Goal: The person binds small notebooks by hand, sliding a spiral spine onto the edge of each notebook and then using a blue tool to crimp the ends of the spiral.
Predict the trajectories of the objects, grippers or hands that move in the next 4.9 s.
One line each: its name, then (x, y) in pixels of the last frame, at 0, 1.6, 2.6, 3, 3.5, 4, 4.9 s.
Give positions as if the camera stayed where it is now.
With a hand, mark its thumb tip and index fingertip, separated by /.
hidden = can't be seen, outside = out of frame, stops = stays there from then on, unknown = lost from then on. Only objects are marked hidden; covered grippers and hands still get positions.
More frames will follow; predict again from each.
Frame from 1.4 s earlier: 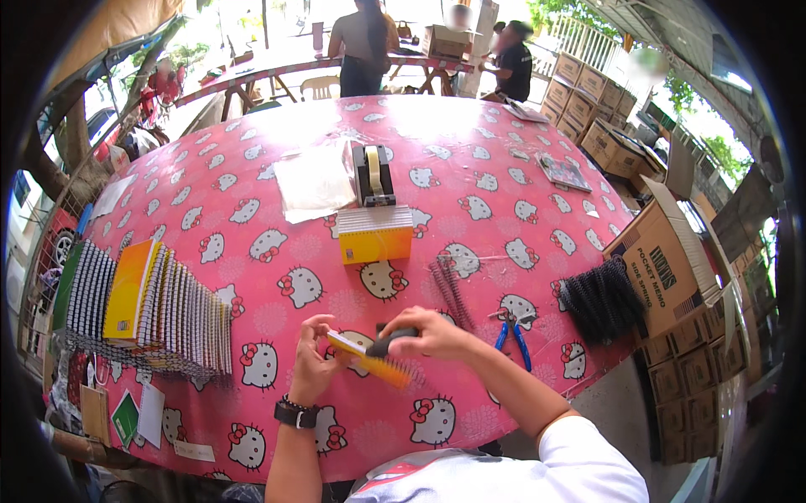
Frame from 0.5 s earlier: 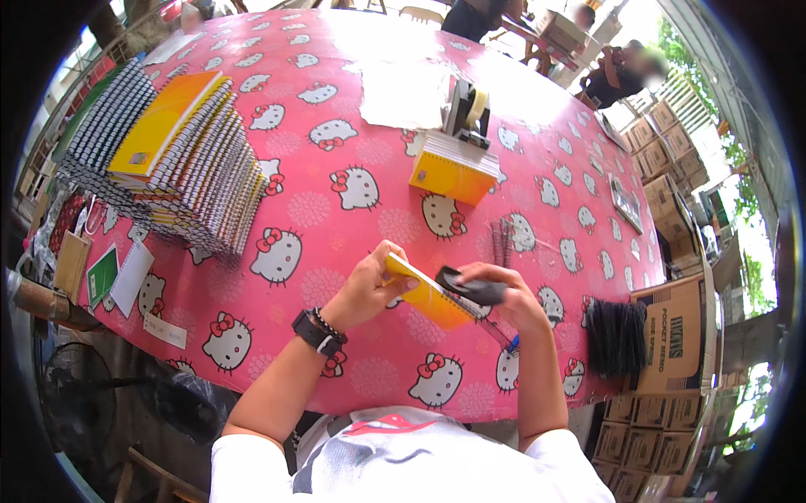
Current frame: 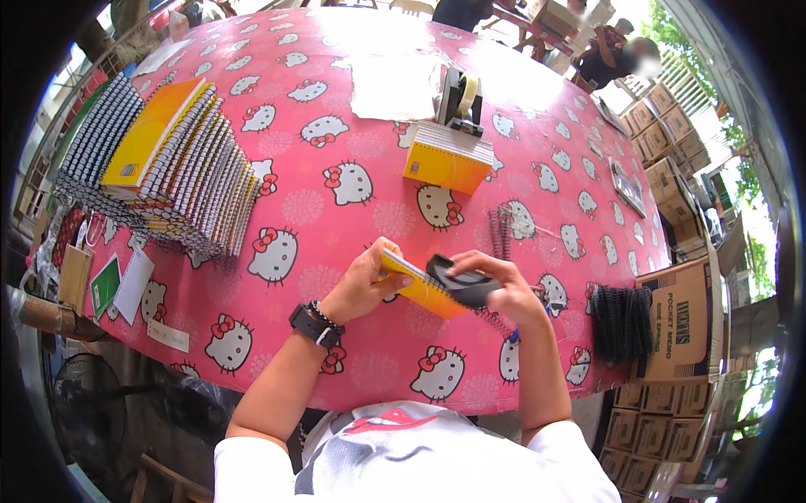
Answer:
yellow-orange pocket notebook: (424, 287) (432, 297) (186, 185) (165, 131) (153, 126) stops
yellow-orange pocket notebook: (446, 167) (446, 167) (446, 167) (446, 167) (446, 167) (452, 171) (398, 265)
curved black rubber pad: (461, 282) (466, 246) (466, 246) (466, 246) (466, 246) (466, 246) (554, 223)
black spiral coil: (456, 299) (443, 283) (202, 167) (186, 131) (180, 130) (172, 129) (172, 129)
left hand: (408, 276)/(398, 260) (421, 284)/(409, 274) (147, 118)/(171, 106) (211, 106)/(205, 75) (322, 95)/(338, 56) (457, 161)/(464, 153) (400, 263)/(406, 256)
right hand: (472, 298)/(453, 268) (413, 290)/(429, 269) (551, 250)/(560, 191) (627, 256)/(631, 215) (626, 276)/(630, 236) (626, 304)/(641, 263) (536, 251)/(548, 232)

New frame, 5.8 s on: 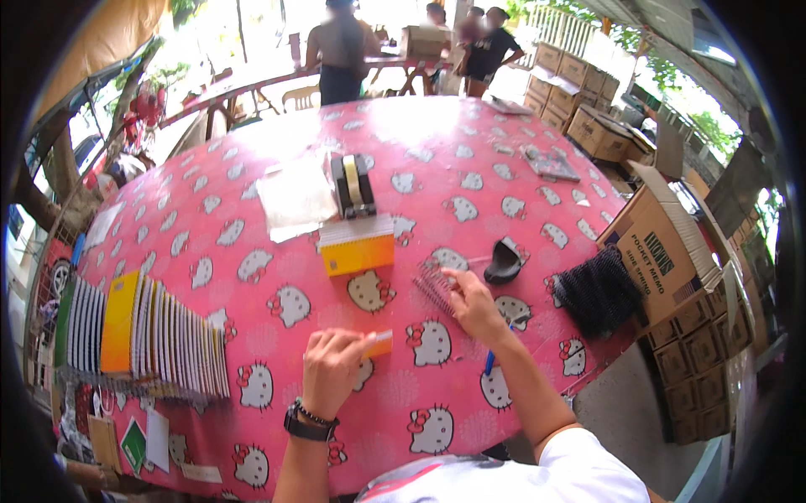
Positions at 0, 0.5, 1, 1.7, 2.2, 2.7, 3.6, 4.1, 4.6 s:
yellow-orange pocket notebook: (359, 346) (351, 348) (355, 351) (350, 354) (360, 359) (361, 364) (359, 367) (362, 371) (373, 366)
curved black rubber pad: (504, 262) (504, 262) (504, 262) (504, 262) (505, 262) (478, 269) (401, 344) (389, 347) (377, 336)
black spiral coil: (437, 294) (426, 325) (427, 329) (424, 340) (432, 360) (431, 360) (405, 384) (404, 383) (393, 371)
left hand: (358, 352)/(371, 339) (372, 344)/(373, 336) (376, 346)/(376, 338) (384, 352)/(379, 337) (399, 361)/(394, 350) (385, 364)/(373, 355) (359, 366)/(324, 323) (362, 375)/(338, 354) (367, 369)/(344, 348)
right hand: (444, 298)/(444, 275) (421, 331)/(408, 320) (425, 331)/(417, 328) (414, 346)/(399, 324) (489, 283)/(494, 250) (469, 288)/(464, 269) (405, 364)/(387, 348) (398, 366)/(378, 351) (381, 356)/(368, 341)

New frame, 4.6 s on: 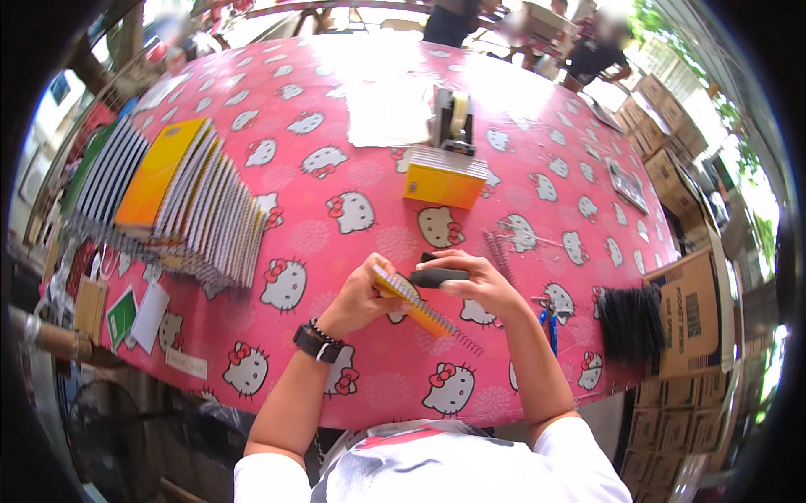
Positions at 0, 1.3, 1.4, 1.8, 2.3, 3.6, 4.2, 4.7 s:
yellow-orange pocket notebook: (413, 303) (419, 309) (418, 310) (401, 309) (162, 170) (153, 169) stops
yellow-orange pocket notebook: (443, 186) (443, 186) (443, 186) (443, 186) (443, 186) (383, 304) stops
curved black rubber pad: (438, 273) (470, 272) stops
black spiral coil: (432, 316) (433, 305) (429, 305) (401, 291) (182, 177) (171, 172) stops
black spiral coil: hidden hidden hidden hidden hidden (496, 255) (476, 300) (475, 303)
left hand: (405, 305)/(389, 274) (421, 309)/(417, 299) (420, 309)/(414, 298) (408, 295)/(396, 281) (117, 197)/(109, 188) (390, 310)/(403, 301) (397, 302)/(403, 294) (396, 304)/(404, 297)
right hand: (430, 296)/(418, 275) (416, 316)/(437, 296) (416, 312)/(434, 294) (409, 301)/(411, 276) (463, 220)/(463, 203) (489, 257)/(496, 248) (463, 303)/(454, 286) (451, 308)/(450, 295)

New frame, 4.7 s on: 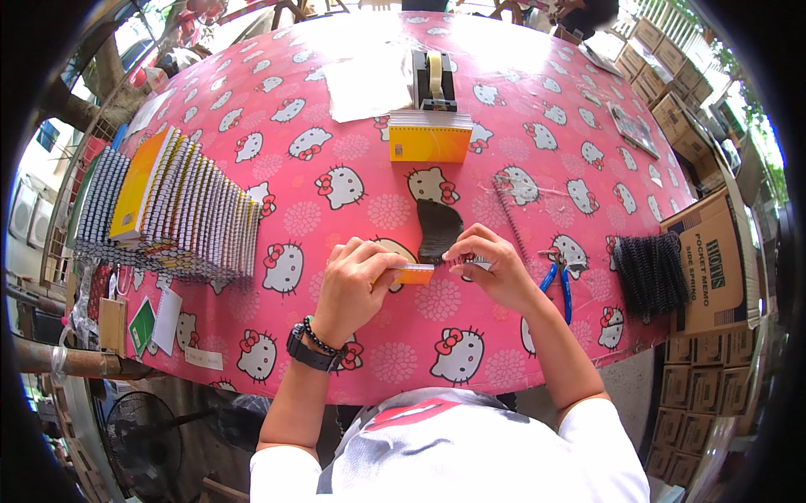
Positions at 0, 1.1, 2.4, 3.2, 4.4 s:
yellow-orange pocket notebook: (385, 274) (385, 274) (379, 274) (399, 286) (399, 274)
curved black rubber pad: (438, 230) (438, 230) (432, 235) (423, 268) (394, 233)
black spiral coil: (476, 263) (465, 270) (462, 299) (456, 305) (417, 276)
left hand: (395, 271)/(400, 263) (392, 276)/(400, 269) (426, 296)/(420, 281) (405, 289)/(390, 241) (392, 279)/(366, 257)
right hand: (452, 271)/(448, 257) (460, 277)/(444, 266) (426, 264)/(420, 223) (435, 274)/(426, 259) (408, 249)/(406, 219)

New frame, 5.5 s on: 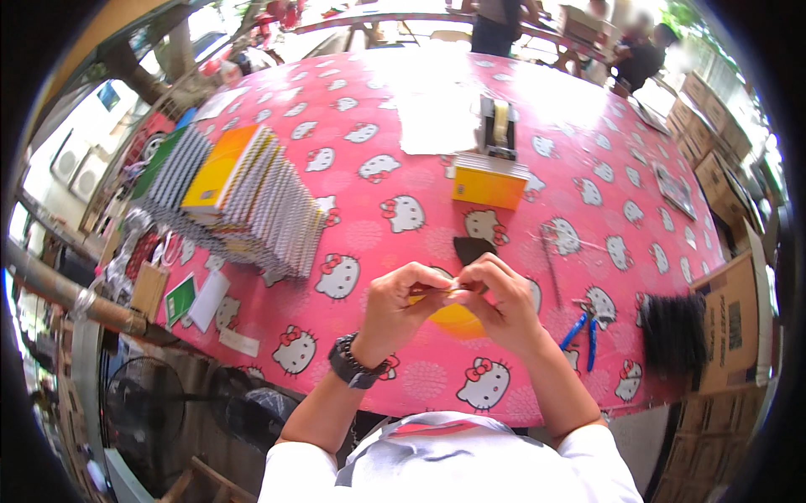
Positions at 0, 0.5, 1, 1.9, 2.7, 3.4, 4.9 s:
yellow-orange pocket notebook: (451, 313) (266, 210) (224, 163) stops
yellow-orange pocket notebook: (487, 187) (487, 187) (487, 187) (482, 191) (418, 295) (418, 296) (431, 316)
curved black rubber pad: (474, 249) (474, 249) (474, 249) (474, 249) (474, 249) (474, 249) (486, 312)
black spiral coil: (451, 293) (275, 189) (238, 167) stops
black spiral coil: (550, 264) (550, 264) (550, 264) (546, 254) (508, 303) (492, 308) (488, 339)
left hand: (446, 294)/(442, 285) (210, 167)/(228, 155) (253, 109)/(258, 96) (459, 183)/(464, 174) (444, 301)/(444, 292) (445, 303)/(445, 291) (431, 323)/(421, 307)
right hand: (454, 295)/(458, 280) (485, 258)/(493, 225) (472, 272)/(470, 259) (547, 259)/(552, 248) (491, 305)/(484, 288) (487, 321)/(478, 300) (506, 319)/(474, 304)

